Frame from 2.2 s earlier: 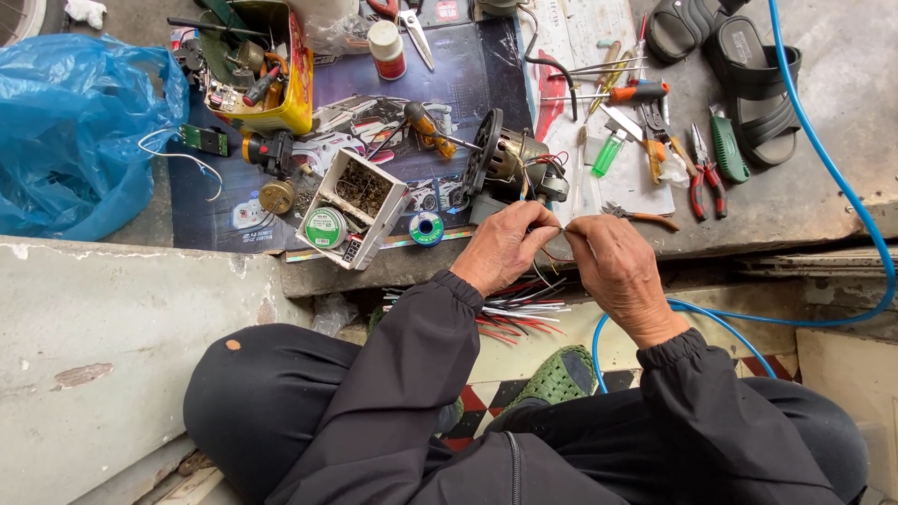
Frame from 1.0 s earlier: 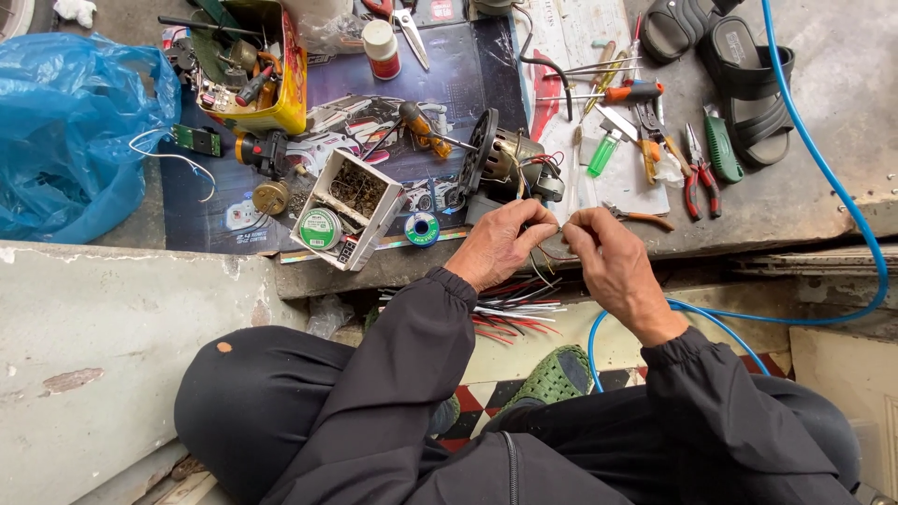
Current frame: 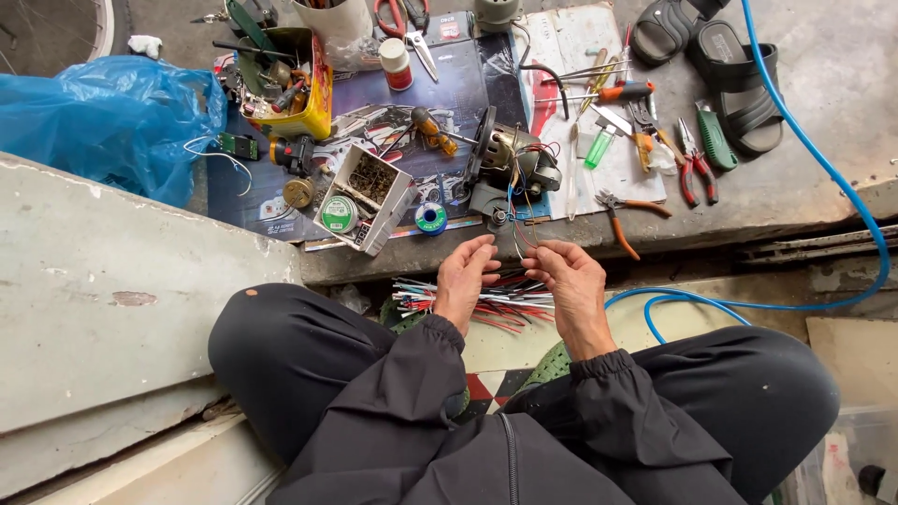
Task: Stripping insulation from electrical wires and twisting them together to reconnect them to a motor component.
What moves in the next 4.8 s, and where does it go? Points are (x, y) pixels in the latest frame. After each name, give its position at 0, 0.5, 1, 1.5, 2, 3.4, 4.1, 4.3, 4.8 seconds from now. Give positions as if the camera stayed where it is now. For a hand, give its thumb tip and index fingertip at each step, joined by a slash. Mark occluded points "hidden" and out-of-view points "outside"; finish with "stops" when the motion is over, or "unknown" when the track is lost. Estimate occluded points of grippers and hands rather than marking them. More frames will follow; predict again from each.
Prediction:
left hand: (487, 250)/(488, 239) (521, 213)/(516, 217) (501, 219)/(504, 216) (502, 220)/(501, 215) (502, 229)/(501, 217) (506, 236)/(502, 233) (508, 234)/(509, 232) stops
right hand: (539, 252)/(542, 244) (512, 259)/(513, 250) (562, 243)/(563, 235) (565, 242)/(568, 234) (568, 244)/(569, 235) (580, 224)/(589, 214) (512, 205)/(515, 214) stops

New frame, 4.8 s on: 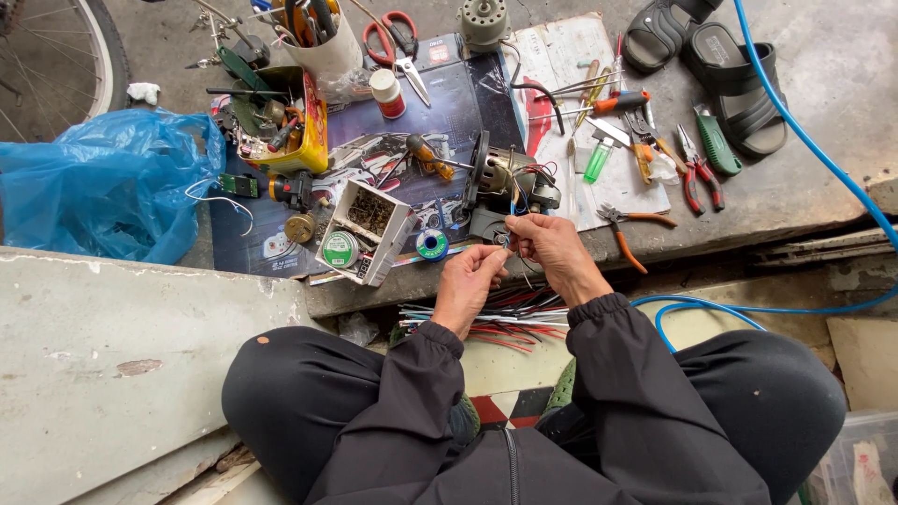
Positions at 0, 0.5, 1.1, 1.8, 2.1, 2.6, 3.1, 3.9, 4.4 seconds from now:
left hand: (505, 256)/(506, 252) (495, 249)/(498, 246) (496, 247)/(502, 249) (505, 247)/(508, 249) (483, 239)/(490, 240) (473, 237)/(483, 240) (475, 237)/(485, 241) (501, 247)/(497, 249) (510, 259)/(500, 251)
right hand: (510, 222)/(512, 229) (531, 262)/(532, 249) (539, 260)/(541, 252) (536, 261)/(535, 257) (549, 255)/(548, 250) (564, 247)/(547, 249) (566, 245)/(547, 249) (557, 251)/(541, 252) (550, 260)/(542, 258)

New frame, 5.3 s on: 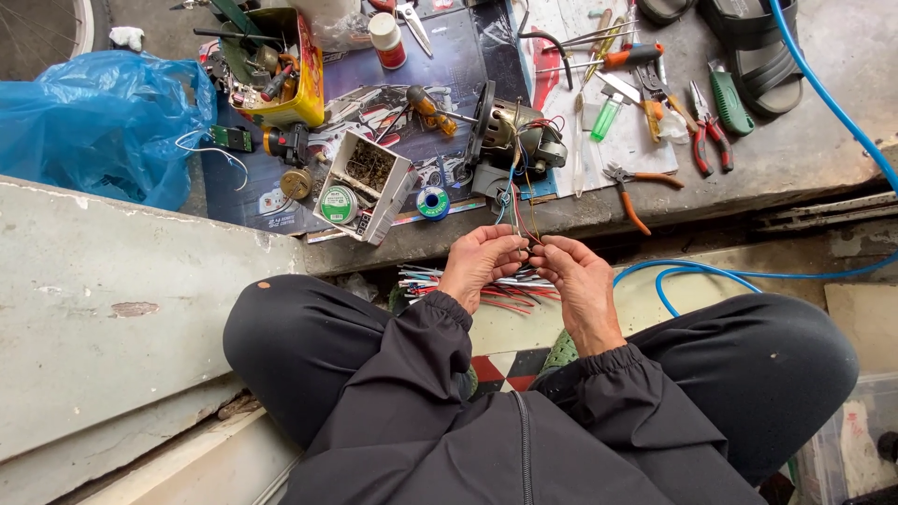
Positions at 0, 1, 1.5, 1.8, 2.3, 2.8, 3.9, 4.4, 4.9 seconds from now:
left hand: (520, 240)/(512, 231) (528, 247)/(521, 245) (524, 280)/(522, 289) (392, 168)/(403, 226) (441, 176)/(423, 121) (468, 228)/(454, 203) (476, 256)/(489, 232) (467, 297)/(484, 265) (517, 216)/(487, 171)
right hand: (548, 249)/(547, 237) (549, 256)/(556, 238) (576, 250)/(564, 256) (531, 258)/(566, 216) (526, 247)/(565, 215) (528, 257)/(547, 227) (529, 279)/(542, 248) (505, 282)/(519, 261) (555, 251)/(577, 231)

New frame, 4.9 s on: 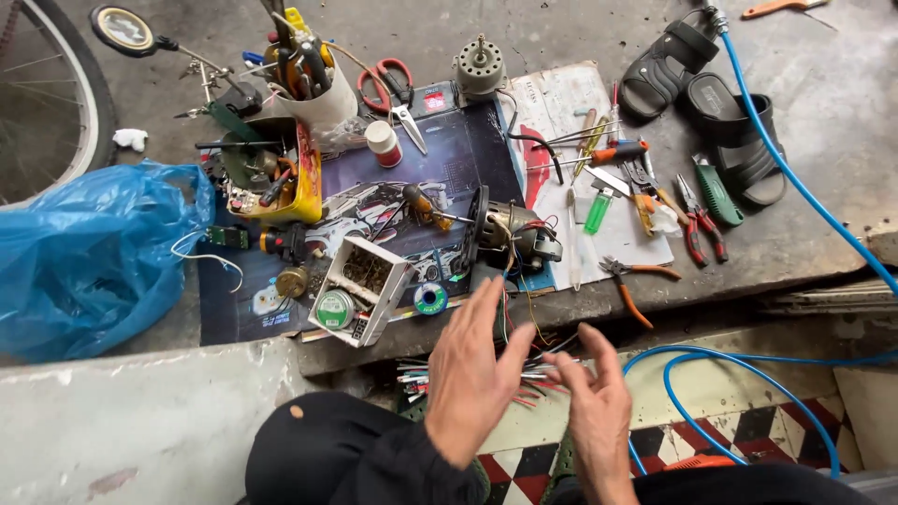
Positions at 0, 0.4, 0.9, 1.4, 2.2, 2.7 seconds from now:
electric motor with black end plate: (511, 234) (509, 234) (502, 231) (525, 209) (519, 213) (519, 213)
left hand: (524, 330)/(492, 278) (482, 256)/(457, 238) (467, 230)/(459, 226) (482, 210)/(477, 201) (442, 282)/(446, 278) (412, 307)/(414, 309)
right hand: (563, 357)/(584, 329) (736, 265)/(723, 217) (653, 275)/(651, 253) (665, 285)/(666, 271) (666, 290)/(670, 276) (661, 286)/(664, 265)

